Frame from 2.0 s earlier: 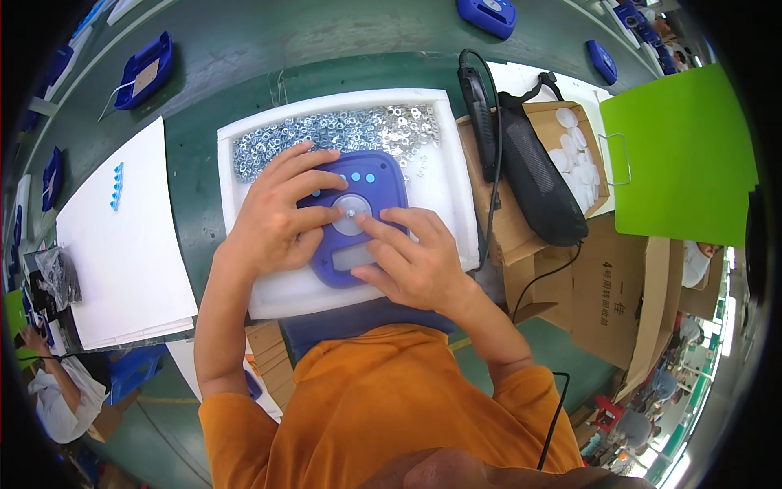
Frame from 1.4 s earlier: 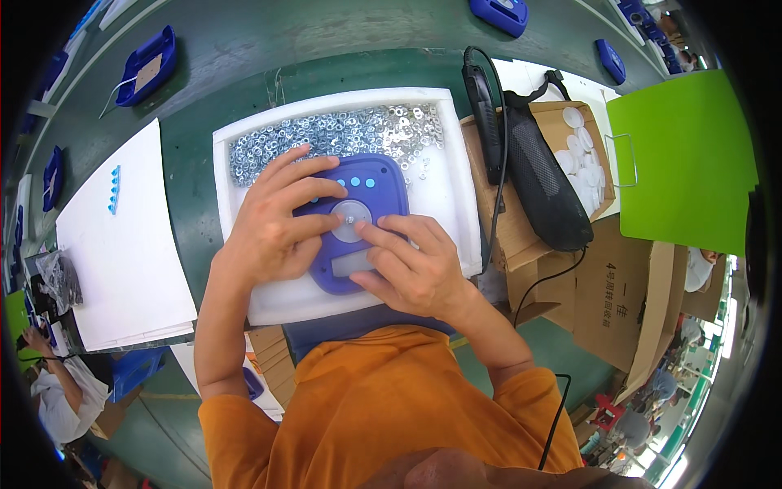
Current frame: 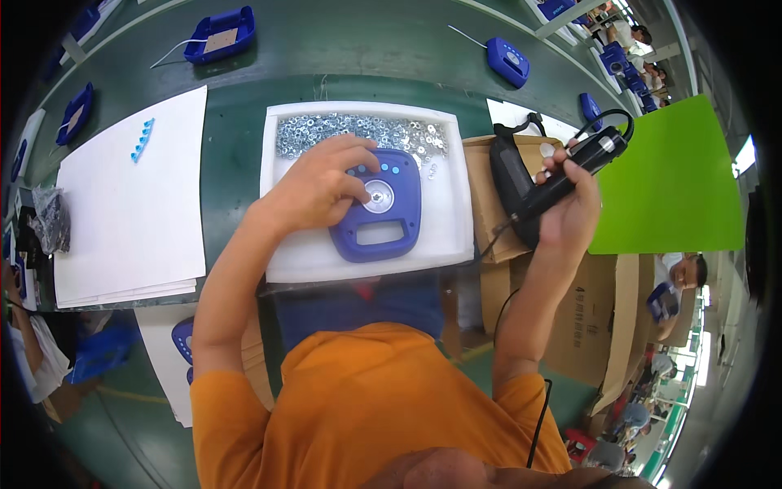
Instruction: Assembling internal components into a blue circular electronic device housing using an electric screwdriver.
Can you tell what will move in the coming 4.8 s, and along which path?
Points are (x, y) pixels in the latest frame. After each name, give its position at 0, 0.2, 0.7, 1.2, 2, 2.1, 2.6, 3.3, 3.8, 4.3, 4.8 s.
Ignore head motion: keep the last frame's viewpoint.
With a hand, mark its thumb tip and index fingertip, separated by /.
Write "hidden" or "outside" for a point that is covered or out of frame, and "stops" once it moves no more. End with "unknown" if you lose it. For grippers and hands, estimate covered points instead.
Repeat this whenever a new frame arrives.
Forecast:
black electric screwdriver: (572, 171) (545, 192) (458, 154) (431, 147) (437, 143) (440, 142) (511, 129) (488, 142) (490, 150) stops
blue device housing: (378, 205) (377, 205) (370, 204) (369, 204) (370, 205) (373, 204) (381, 201) (406, 199) (434, 126) (448, 27) (448, 27)
blue device housing: (221, 37) (221, 37) (221, 37) (221, 37) (221, 37) (221, 37) (221, 37) (221, 37) (221, 37) (284, 24) (286, 33)
left hand: (345, 197)/(359, 200) (350, 196)/(361, 198) (353, 198)/(364, 200) (354, 200)/(365, 202) (351, 199)/(363, 203) (352, 198)/(365, 202) (342, 197)/(358, 199) (344, 255)/(355, 242) (338, 195)/(344, 178) (299, 48)/(296, 22) (269, 42)/(265, 37)
right hand: (571, 160)/(569, 145) (548, 175)/(555, 153) (415, 143)/(439, 126) (380, 177)/(397, 145) (383, 142)/(406, 135) (386, 144)/(404, 135) (511, 104)/(508, 105) (451, 140)/(467, 138) (433, 153)/(435, 150) (414, 160)/(417, 159) (407, 163)/(409, 162)

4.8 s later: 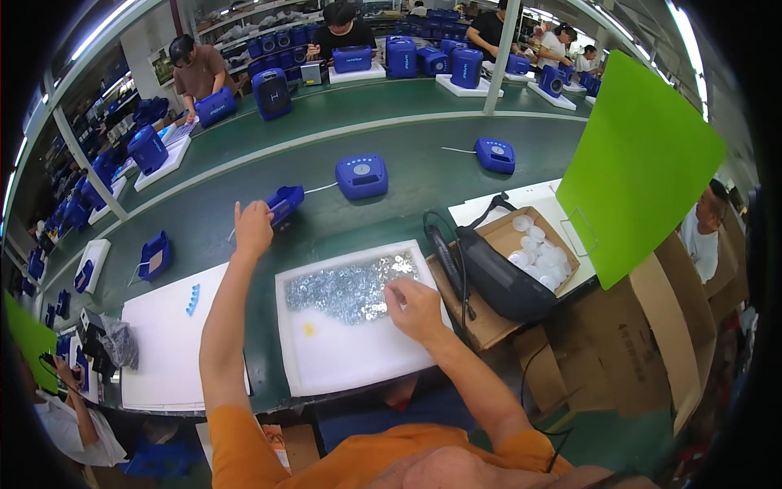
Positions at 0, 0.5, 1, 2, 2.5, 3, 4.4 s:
blue device housing: (281, 205) (311, 258) (346, 293) (363, 327) stops
left hand: (270, 216)/(266, 213) (255, 245)/(267, 255) (263, 272)/(294, 285) (313, 304)/(316, 301) (308, 300)/(310, 300) (305, 284)/(307, 279) (339, 299)/(341, 295)
right hand: (387, 290)/(388, 289) (350, 255)/(357, 225) (386, 279)/(387, 275) (432, 297)/(436, 300) (488, 260)/(488, 265) (530, 271)/(538, 267) (380, 339)/(373, 330)

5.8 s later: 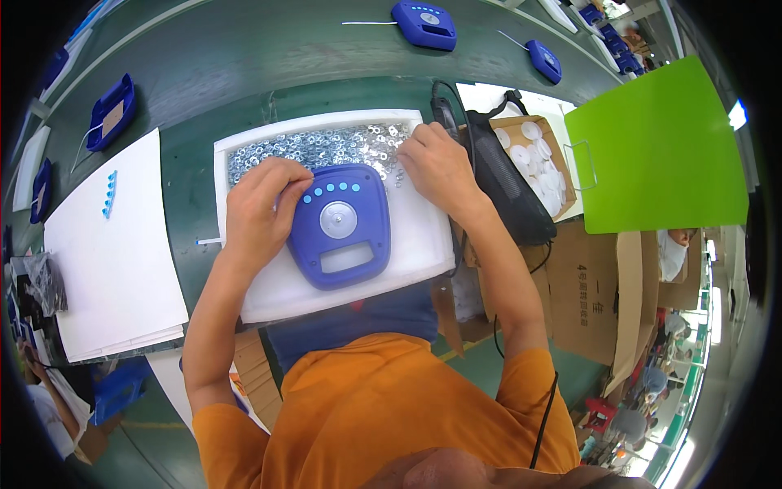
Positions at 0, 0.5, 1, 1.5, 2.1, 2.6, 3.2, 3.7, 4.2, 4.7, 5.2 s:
black electric screwdriver: (445, 120) (445, 120) (445, 120) (445, 120) (445, 120) (445, 120) (445, 120) (445, 120) (445, 120) (445, 120) (453, 136)
left hand: (302, 182)/(304, 176) (323, 203)/(324, 195) (330, 218)/(333, 210) (322, 227)/(330, 224) (303, 223)/(328, 222) (302, 219)/(330, 216) (300, 226)/(325, 221) (303, 225)/(323, 220) stops
right hand: (403, 158)/(405, 155) (356, 222)/(354, 218) (364, 222)/(363, 214) (372, 229)/(375, 221) (352, 250)/(363, 234) (356, 258)/(373, 245) (347, 276)/(367, 258) (346, 275)/(370, 259) (345, 275)/(369, 259) (349, 271)/(369, 256) (444, 144)/(464, 132)

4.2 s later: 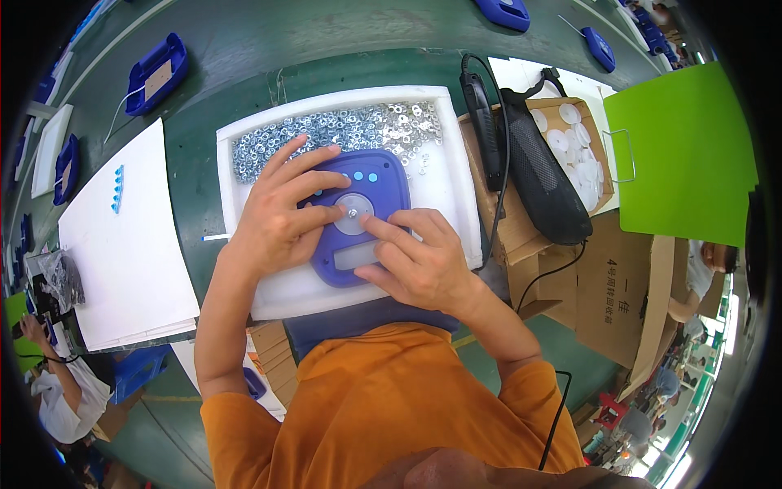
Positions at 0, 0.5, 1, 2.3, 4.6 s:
black electric screwdriver: (481, 126) (481, 126) (484, 115) (412, 177) (506, 121)
right hand: (361, 271)/(387, 254) (366, 266)/(387, 251) (475, 125)/(498, 112) (329, 180)/(367, 145) (481, 98)/(506, 98)

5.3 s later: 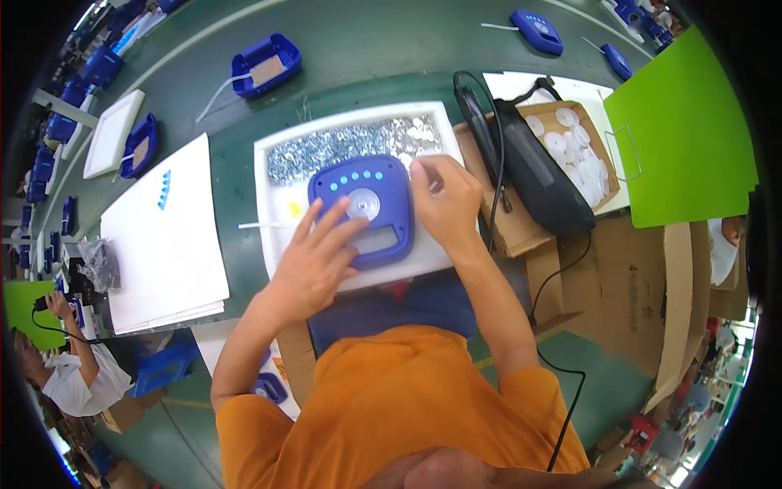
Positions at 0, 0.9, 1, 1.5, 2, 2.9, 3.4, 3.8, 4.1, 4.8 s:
blue device housing: (362, 211) (396, 13) stops
blue device housing: (265, 66) (279, 62) (278, 64) (274, 109) (323, 191) (363, 215) stops
translucent white plastic disc: (363, 205) (396, 5) stops
translucent white plastic disc: hidden hidden hidden hidden hidden hidden hidden (558, 140) (557, 120) (365, 208)
left hand: (350, 274)/(349, 256) (265, 97)/(261, 91) (262, 99)/(260, 93) (229, 96)/(241, 103) (233, 153)/(282, 156) (288, 185)/(287, 187) (284, 174)/(284, 176) (325, 153)/(321, 153) (329, 166)/(326, 163) (340, 176)/(339, 173)
right hand: (415, 165)/(417, 165) (400, 179)/(403, 179) (398, 180)/(401, 180) (393, 157)/(397, 133) (388, 164)/(390, 146) (430, 183)/(441, 182) (545, 122)/(550, 124) (548, 146)/(565, 138) (547, 122)/(553, 129) (372, 193)/(377, 183)

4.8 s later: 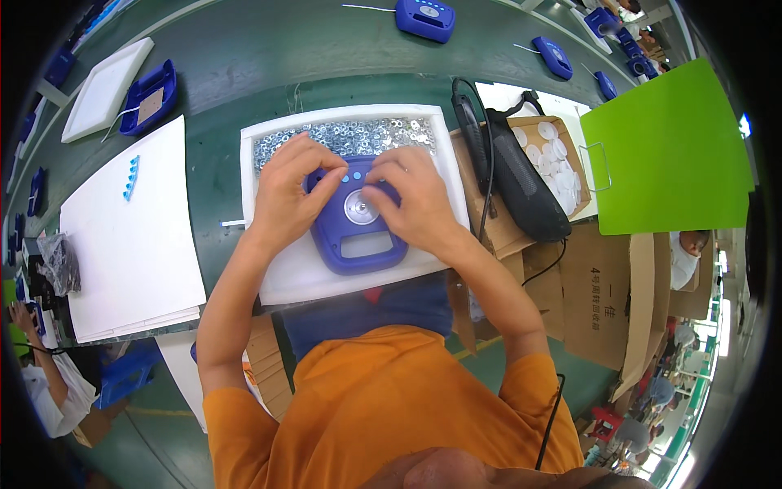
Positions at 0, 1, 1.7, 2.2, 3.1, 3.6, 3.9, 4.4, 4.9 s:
left hand: (338, 171)/(336, 168) (332, 172)/(331, 167) (348, 195)/(351, 189) (353, 213)/(360, 206) (350, 223)/(344, 205) (357, 242)/(354, 201) (360, 251)/(361, 200) (357, 249)/(362, 202) (348, 247)/(346, 215)
right hand: (368, 191)/(375, 181) (422, 156)/(421, 152) (377, 216)/(372, 210) (393, 208)/(394, 199) (370, 260)/(371, 233) (367, 271)/(387, 248) (366, 271)/(392, 255) (365, 268)/(398, 260) (369, 259)/(394, 254)

